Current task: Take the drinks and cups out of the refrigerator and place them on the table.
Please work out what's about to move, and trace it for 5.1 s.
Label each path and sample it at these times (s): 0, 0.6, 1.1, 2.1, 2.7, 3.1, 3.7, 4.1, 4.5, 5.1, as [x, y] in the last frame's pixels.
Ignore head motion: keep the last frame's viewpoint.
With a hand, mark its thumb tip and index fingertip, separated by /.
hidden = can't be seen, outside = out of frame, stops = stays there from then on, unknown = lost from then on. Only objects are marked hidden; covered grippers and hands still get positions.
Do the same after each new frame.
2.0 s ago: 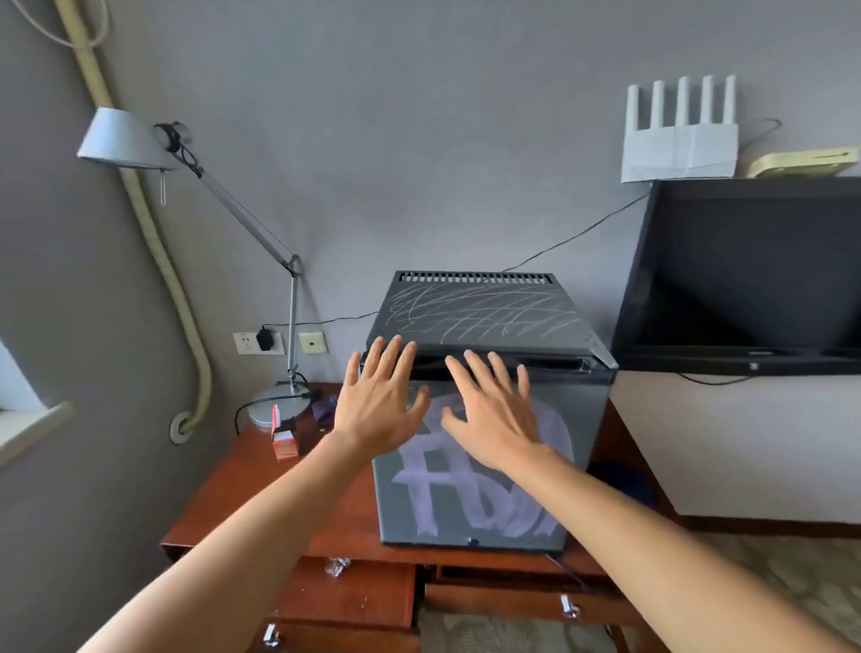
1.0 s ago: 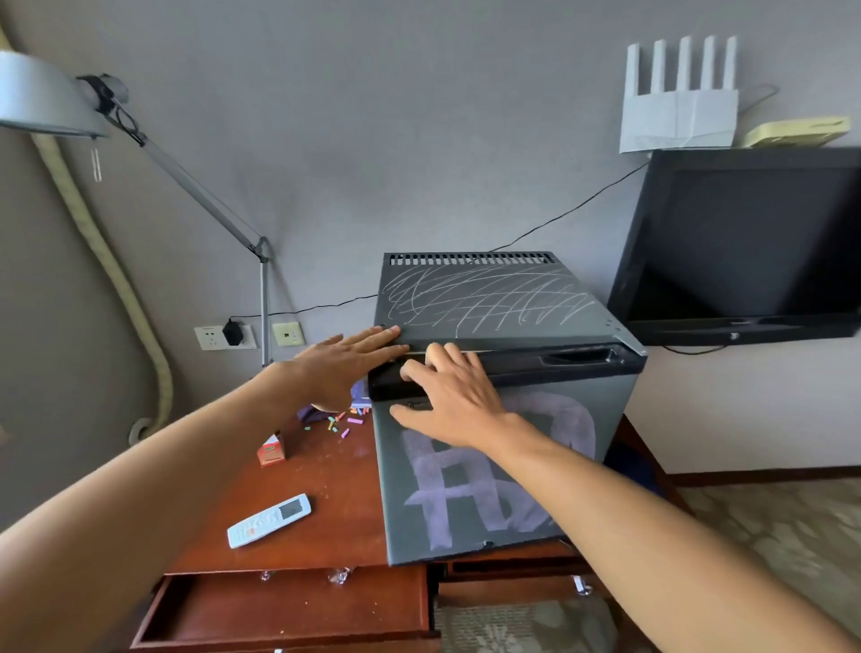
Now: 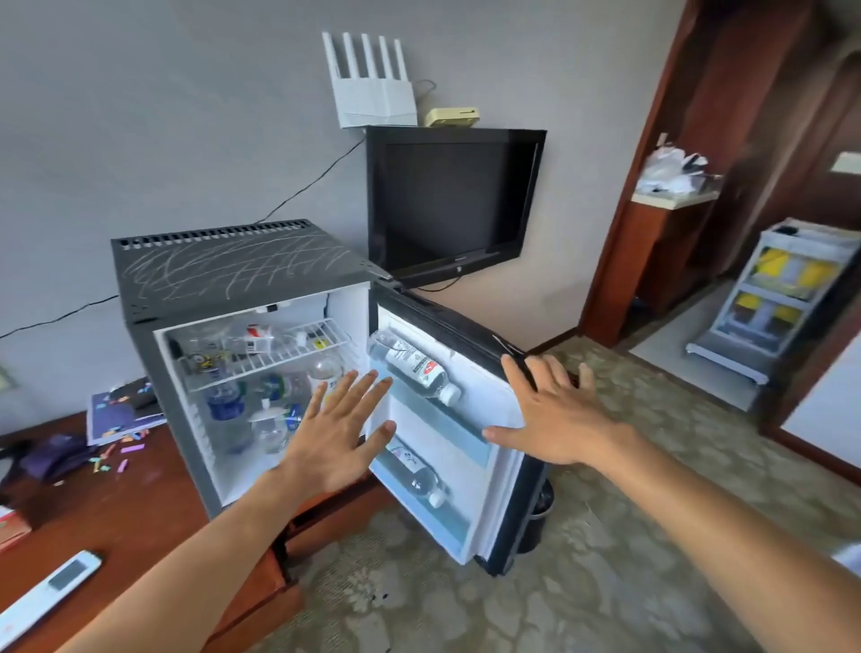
mini fridge door: [451, 424] [472, 398] [496, 392] stops
clear water bottle with white cap: [413, 365] [413, 365] [413, 365] [451, 299] [247, 427] [47, 554] outside stops
left hand: [392, 422]/[391, 378] [384, 441]/[374, 389] [433, 424]/[414, 365] [435, 363]/[425, 321] [276, 447]/[242, 428] [83, 541]/outside outside outside [52, 549]/[1, 521] [363, 478]/[332, 433]
right hand: [484, 426]/[506, 351] [517, 374]/[548, 319] [491, 368]/[502, 322] [449, 349]/[444, 311] [232, 426]/[222, 406] [10, 544]/[8, 521] outside outside [18, 516]/[16, 491] [375, 462]/[373, 439]

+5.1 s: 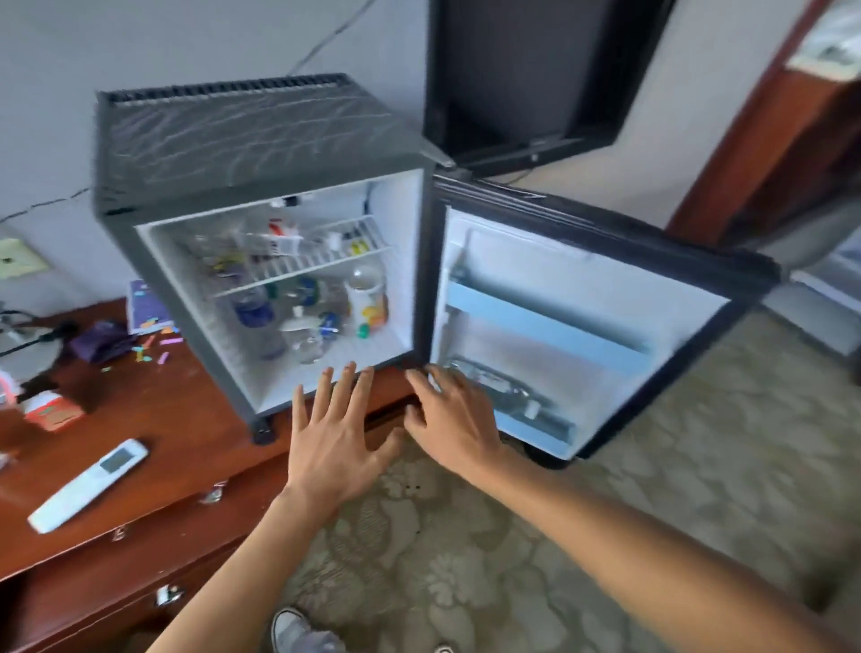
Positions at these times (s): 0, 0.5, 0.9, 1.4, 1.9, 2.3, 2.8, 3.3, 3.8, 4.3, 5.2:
clear water bottle with white cap: [495, 388] [485, 386] [486, 384] [305, 455] [41, 474] outside stops
small bottle with red and white label: [285, 238] [285, 238] [285, 238] [285, 238] [285, 238] [285, 238] [285, 238] [285, 238] [285, 238] [285, 238] [323, 262]
left hand: [400, 427]/[365, 367] [425, 438]/[393, 377] [426, 438]/[395, 376] [236, 467]/[189, 423] outside outside outside [122, 511]/[63, 481] [319, 452]/[277, 404] [326, 375]/[295, 330] [344, 405]/[317, 355]
right hand: [415, 407]/[414, 378] [514, 418]/[538, 394] [495, 398]/[490, 381] [294, 436]/[279, 420] [30, 457]/outside outside outside [110, 502]/[88, 453] [321, 439]/[320, 387] [331, 315]/[339, 277] [359, 287]/[370, 266]

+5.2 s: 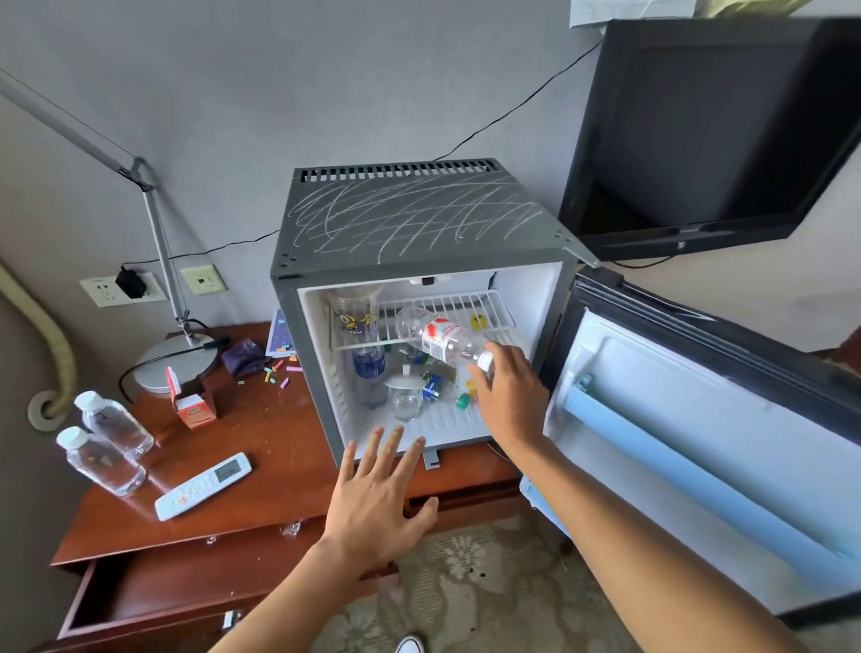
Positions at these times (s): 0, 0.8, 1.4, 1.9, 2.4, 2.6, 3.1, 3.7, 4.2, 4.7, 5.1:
small bottle with red and white label: [444, 338] [411, 521] [214, 445] [192, 410] [196, 415] stops
clear plastic cup with yellow print: [355, 315] [355, 315] [355, 315] [355, 315] [355, 315] [355, 315] [355, 315] [355, 315] [355, 315] [377, 321] [348, 437]
left hand: [437, 496]/[420, 432] [428, 553]/[394, 486] [207, 507]/[160, 464] [132, 482]/[103, 445] [137, 478]/[115, 437] [144, 478]/[120, 438] [246, 533]/[208, 461] [393, 489]/[357, 414] [384, 455]/[359, 387] [369, 475]/[344, 403] [359, 495]/[318, 439]
right hand: [475, 369]/[490, 350] [397, 559]/[417, 483] [195, 447]/[212, 424] [177, 410]/[193, 395] [175, 427]/[205, 390] [179, 426]/[213, 383] [218, 497]/[218, 439] [377, 440]/[394, 393] [347, 344]/[388, 308] [351, 348]/[381, 331] [323, 495]/[348, 439]

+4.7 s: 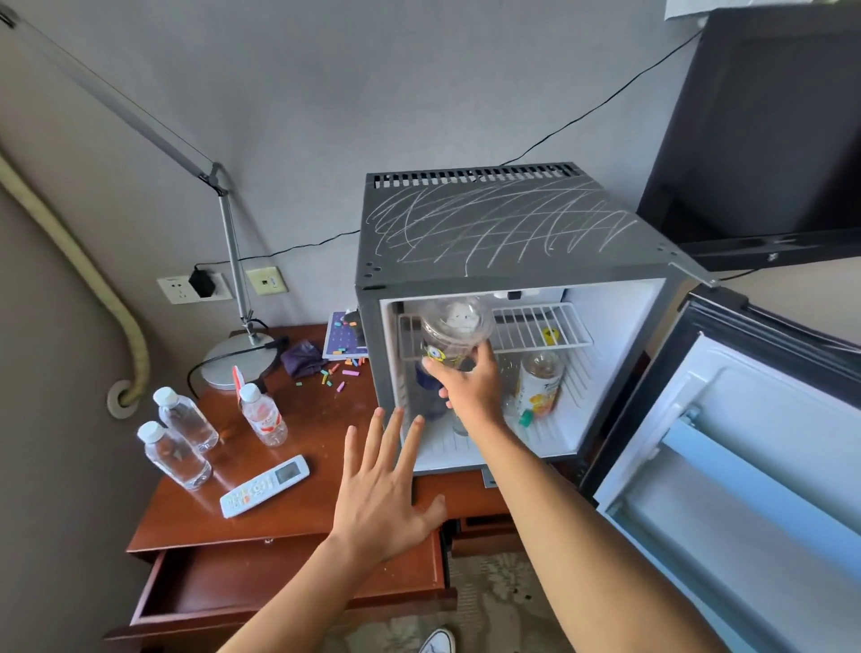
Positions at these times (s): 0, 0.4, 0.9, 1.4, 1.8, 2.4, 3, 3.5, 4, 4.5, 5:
clear plastic cup with yellow print: [452, 334] [424, 457] [293, 463] [292, 382] stops
glass cup with white lid: [466, 407] [466, 407] [466, 407] [466, 407] [466, 407] [466, 407] [466, 407] [466, 407] [461, 405] [469, 411] [464, 474]
left hand: [442, 496]/[416, 418] [436, 520]/[392, 455] [311, 502]/[277, 468] [248, 460]/[227, 435] [227, 463]/[207, 436] [273, 492]/[243, 465] [435, 565]/[398, 498] [477, 478]/[455, 427] [483, 424]/[447, 408] [489, 423]/[454, 411] [491, 494]/[462, 459]
right hand: [425, 360]/[454, 344] [401, 519]/[424, 458] [260, 503]/[295, 394] [274, 396]/[306, 345] [274, 397]/[300, 351] [284, 463]/[291, 417] [439, 541]/[448, 478] [480, 431]/[497, 411] [462, 387]/[473, 381] [474, 392]/[477, 391] [468, 467]/[476, 456]

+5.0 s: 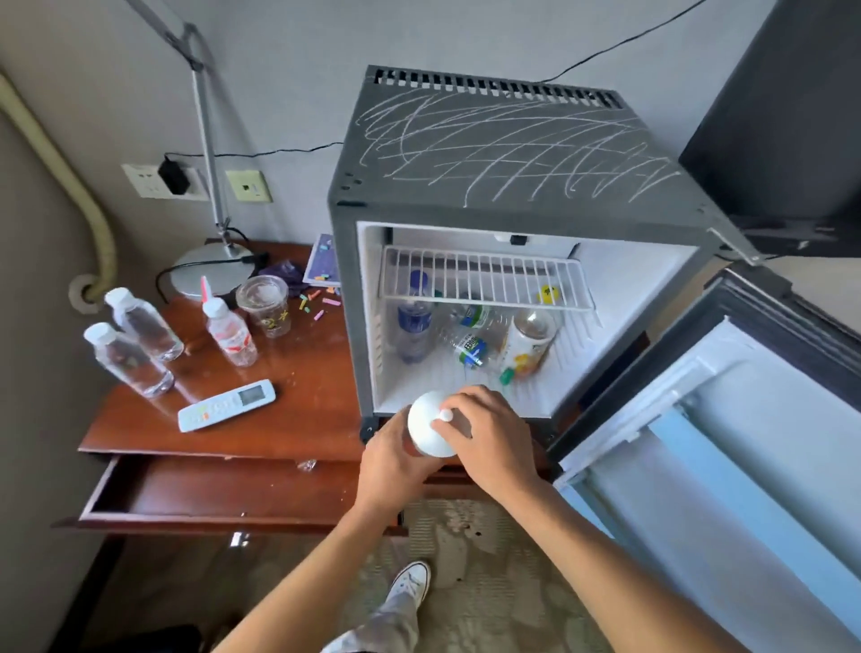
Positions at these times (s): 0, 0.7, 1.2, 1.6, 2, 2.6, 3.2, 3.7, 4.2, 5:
glass cup with white lid: [430, 427] [197, 516] [86, 430] [101, 411] [111, 410] [116, 410] [113, 406] [107, 406] [109, 407] [117, 406]
left hand: [456, 452]/[431, 411] [235, 535]/[192, 494] [113, 440]/[78, 414] [116, 417]/[95, 393] [124, 417]/[105, 397] [120, 433]/[76, 411] [117, 434]/[83, 409] [113, 414]/[95, 395] [120, 417]/[97, 399] [112, 456]/[62, 436]
right hand: [436, 422]/[446, 411] [184, 515]/[203, 488] [69, 418]/[85, 402] [97, 402]/[103, 389] [101, 400]/[110, 389] [105, 408]/[112, 386] [109, 399]/[110, 387] [100, 401]/[102, 379] [97, 401]/[106, 378] [118, 419]/[134, 380]

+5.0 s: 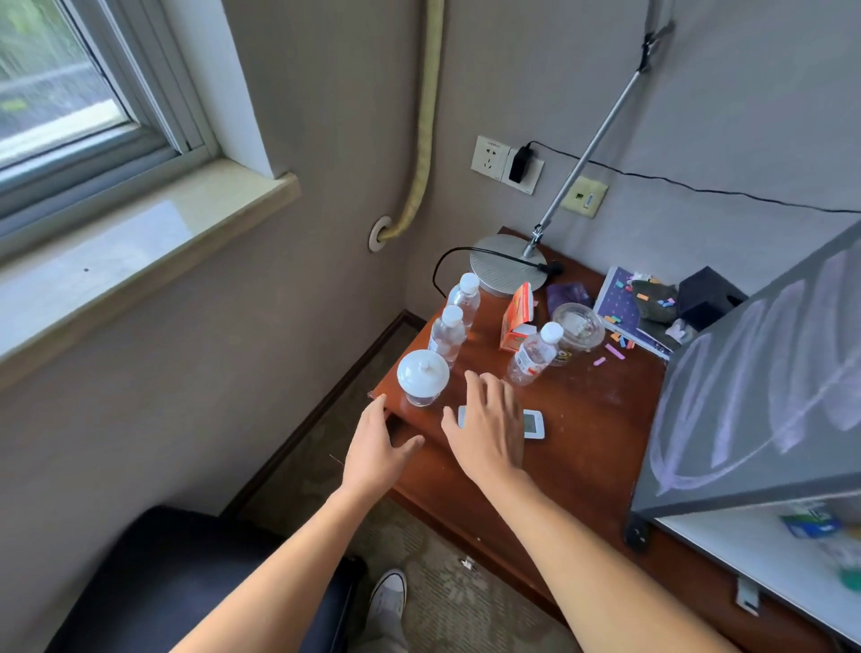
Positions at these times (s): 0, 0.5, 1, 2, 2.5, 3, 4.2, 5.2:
water bottle with green cap: [811, 524] [811, 524] [811, 524] [812, 529] outside outside [594, 360] [648, 406]
left hand: [424, 438]/[387, 392] [566, 598]/[525, 519] outside [793, 614]/[785, 542] outside outside [546, 442]/[529, 388] [673, 601]/[640, 504]
right hand: [449, 411]/[471, 380] [575, 596]/[597, 541] outside [829, 597]/[841, 555] outside outside [574, 360]/[606, 351] [672, 539]/[709, 502]

